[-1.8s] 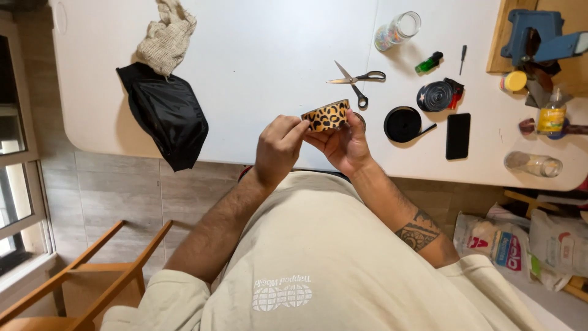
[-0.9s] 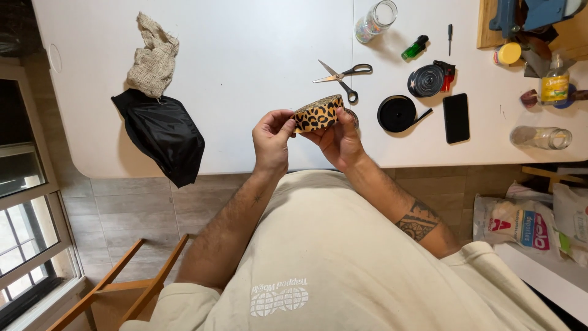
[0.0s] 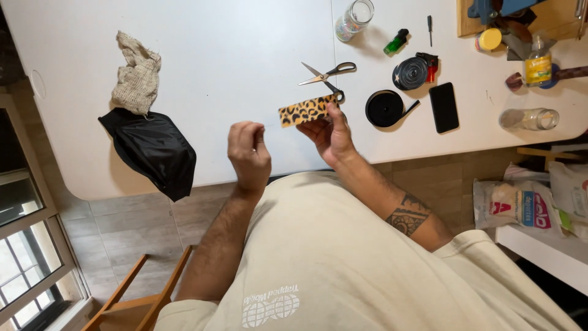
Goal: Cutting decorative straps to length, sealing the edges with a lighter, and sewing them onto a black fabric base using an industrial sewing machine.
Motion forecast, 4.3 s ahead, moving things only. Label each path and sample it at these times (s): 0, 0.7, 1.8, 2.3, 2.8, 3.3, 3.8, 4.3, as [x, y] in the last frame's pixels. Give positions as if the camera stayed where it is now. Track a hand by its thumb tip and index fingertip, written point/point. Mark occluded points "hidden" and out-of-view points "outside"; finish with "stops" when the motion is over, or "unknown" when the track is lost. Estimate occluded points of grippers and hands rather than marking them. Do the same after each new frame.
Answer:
leopard-print ribbon roll: [311, 110] [313, 131] [253, 148] [278, 113] [241, 151] [221, 158] [221, 165] [205, 154]
long leopard-print strap: hidden hidden [294, 107] [255, 97] [233, 98] [244, 101] [239, 115] [259, 114]
small sewing pin: [269, 127] [261, 86] stops
left hand: [259, 125]/[262, 127] [319, 152]/[310, 114] [272, 147]/[252, 119] [278, 135]/[237, 110] [280, 144]/[253, 111] [242, 140]/[226, 124] [246, 159]/[205, 113] [230, 134]/[209, 118]
right hand: [331, 103]/[319, 110] [331, 113]/[303, 128] [295, 142]/[297, 135] [286, 128]/[288, 116] [276, 152]/[276, 123] [271, 156]/[275, 154] [253, 147]/[249, 130] [274, 130]/[273, 127]

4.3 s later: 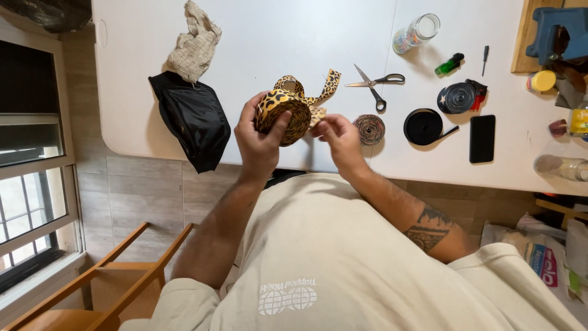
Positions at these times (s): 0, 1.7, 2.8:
leopard-print ribbon roll: [282, 117] [232, 96] [262, 114]
long leopard-print strap: [314, 99] [575, 210] [443, 246]
left hand: [288, 110]/[269, 92] [229, 84]/[223, 83] [398, 224]/[389, 208]
right hand: [323, 119]/[320, 117] outside [488, 298]/[483, 282]

